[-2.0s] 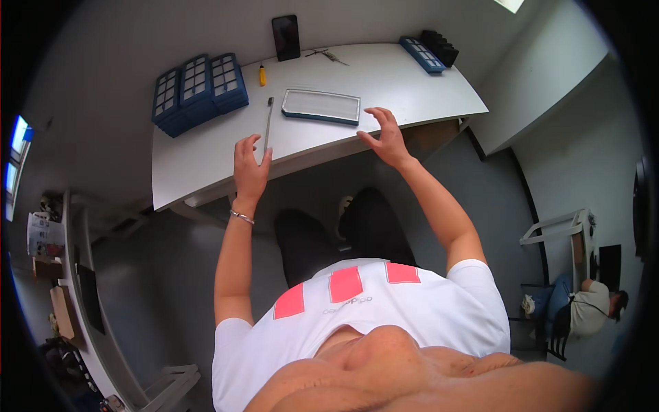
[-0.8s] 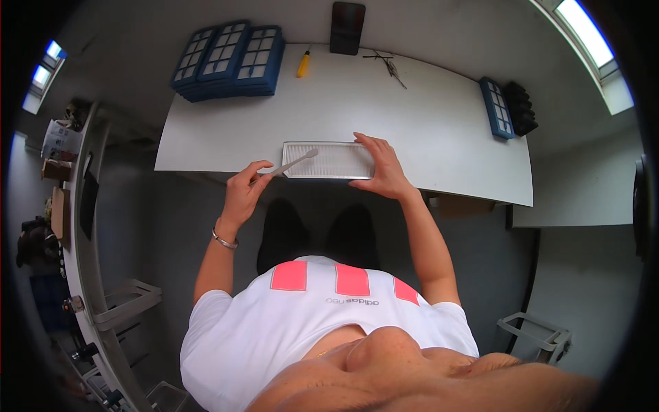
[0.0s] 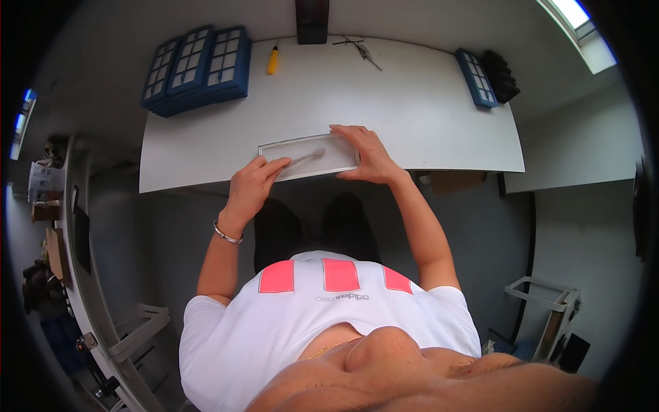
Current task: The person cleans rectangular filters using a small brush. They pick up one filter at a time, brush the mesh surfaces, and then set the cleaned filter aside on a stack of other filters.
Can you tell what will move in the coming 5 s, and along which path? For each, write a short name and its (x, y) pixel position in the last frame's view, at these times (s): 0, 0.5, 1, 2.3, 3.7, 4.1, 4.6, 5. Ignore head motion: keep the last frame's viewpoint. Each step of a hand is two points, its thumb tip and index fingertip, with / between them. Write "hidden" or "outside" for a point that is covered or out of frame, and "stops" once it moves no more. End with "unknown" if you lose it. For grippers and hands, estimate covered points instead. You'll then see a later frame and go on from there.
small gray toothbrush: (295, 162) (312, 148) (315, 152) (320, 172) (292, 168) (252, 180) (247, 181) (248, 176)
left hand: (279, 171)/(288, 159) (299, 160)/(306, 147) (302, 162)/(309, 150) (310, 178)/(319, 169) (278, 177)/(285, 165) (242, 189)/(247, 177) (238, 193)/(240, 178) (241, 187)/(243, 172)
right hand: (343, 175)/(334, 127) (342, 174)/(334, 124) (344, 171)/(343, 117) (342, 172)/(339, 121) stops

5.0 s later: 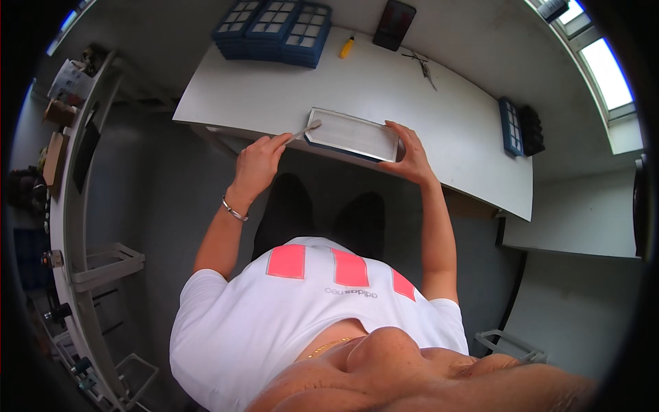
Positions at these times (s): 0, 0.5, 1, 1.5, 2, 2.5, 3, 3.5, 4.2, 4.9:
small gray toothbrush: (295, 137) (298, 128) (298, 132) (303, 125) (304, 132) (304, 131) (305, 122) (364, 128) (334, 121) (289, 126)
left hand: (283, 146)/(289, 133) (286, 140)/(292, 126) (287, 143)/(291, 128) (293, 140)/(299, 125) (293, 145)/(301, 130) (292, 144)/(300, 129) (290, 129)/(300, 120) (345, 132)/(357, 128) (317, 128)/(329, 122) (275, 134)/(287, 123)

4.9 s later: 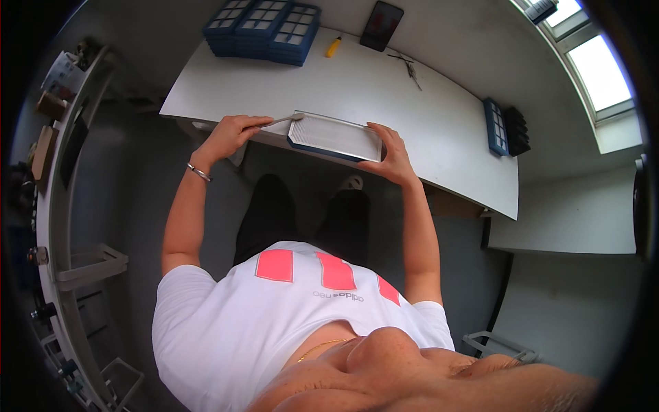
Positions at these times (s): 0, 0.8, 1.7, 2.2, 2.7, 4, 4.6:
blue-framed rectangular filter: (335, 138) (347, 119) (345, 119) (340, 131) stops
small gray toothbrush: (274, 123) (285, 121) (298, 121) (300, 124) (287, 131) (287, 127) (286, 132)
left hand: (260, 130)/(272, 119) (273, 135)/(279, 117) (282, 125)/(293, 119) (277, 129)/(292, 124) (265, 134)/(282, 128) (268, 131)/(283, 123) (267, 137)/(280, 130)
right hand: (360, 165)/(371, 123) (379, 115)/(379, 117) (348, 141)/(364, 112) (350, 153)/(362, 115) stops

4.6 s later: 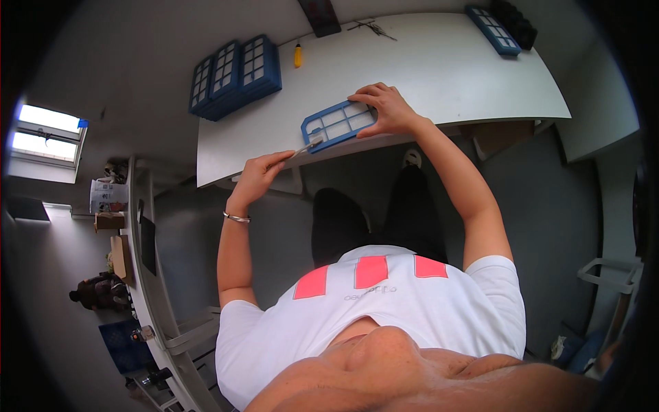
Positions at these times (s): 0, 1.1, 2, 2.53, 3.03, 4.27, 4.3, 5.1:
small gray toothbrush: (298, 151) (319, 138) (328, 137) (314, 143) (325, 131) (323, 121) (323, 121) (295, 139)
left hand: (283, 164)/(291, 152) (305, 151)/(315, 138) (313, 152)/(320, 138) (300, 149)/(311, 139) (308, 143)/(320, 129) (307, 131)/(316, 120) (307, 131)/(317, 119) (282, 149)/(291, 137)

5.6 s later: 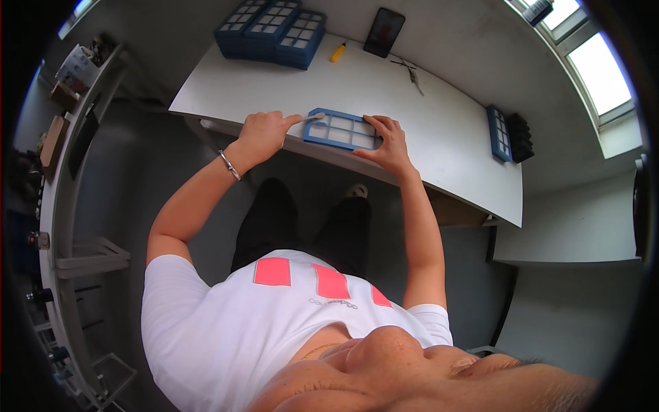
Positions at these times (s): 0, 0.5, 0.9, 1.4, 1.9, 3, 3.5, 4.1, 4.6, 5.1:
blue-framed rectangular filter: (343, 131) (344, 130) (340, 131) (340, 134) (341, 131) (336, 130) (342, 130) (352, 121) stops
small gray toothbrush: (302, 121) (302, 122) (299, 124) (297, 122) (302, 108) (319, 116) (320, 120) (331, 110) (335, 117) (331, 119)
left hand: (286, 126)/(298, 116) (284, 134)/(296, 120) (286, 129)/(296, 120) (285, 123)/(294, 121) (279, 109)/(296, 107) (300, 120)/(316, 113) (304, 121)/(319, 118) (313, 114)/(325, 108) (317, 121)/(330, 116) (312, 120)/(326, 114)
right hand: (356, 152)/(365, 117) (353, 151)/(365, 117) (349, 151)/(363, 116) (349, 153)/(362, 118) (349, 151)/(363, 116) (346, 152)/(362, 118) (354, 153)/(366, 118) (359, 143)/(378, 115) stops

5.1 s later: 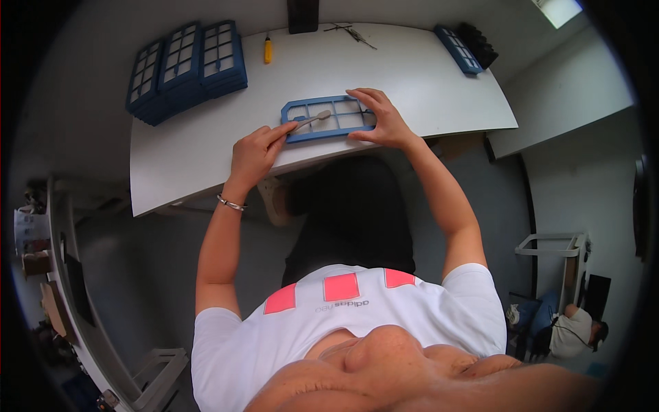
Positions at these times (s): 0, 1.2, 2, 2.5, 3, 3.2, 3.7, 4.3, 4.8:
blue-framed rectangular filter: (328, 117) (328, 128) (328, 125) (329, 123) (325, 126) (323, 123) (317, 113) (316, 107) (315, 105)
small gray toothbrush: (302, 124) (315, 121) (317, 91) (355, 59) (354, 82) (349, 84) (345, 87) (347, 78) (347, 80)
left hand: (282, 135)/(294, 121) (294, 128)/(306, 116) (313, 97)/(311, 89) (325, 102)/(308, 94) (316, 117)/(300, 114) (314, 114)/(300, 112) (311, 102)/(298, 101) (307, 95)/(304, 92) (305, 94)/(305, 88)
right hand: (348, 136)/(349, 92) (355, 146)/(350, 101) (318, 99)/(320, 96) (351, 58)/(350, 68) (359, 60)/(360, 69) (355, 64)/(358, 67) (351, 78)/(355, 77) (356, 69)/(361, 70) (355, 73)/(362, 75)

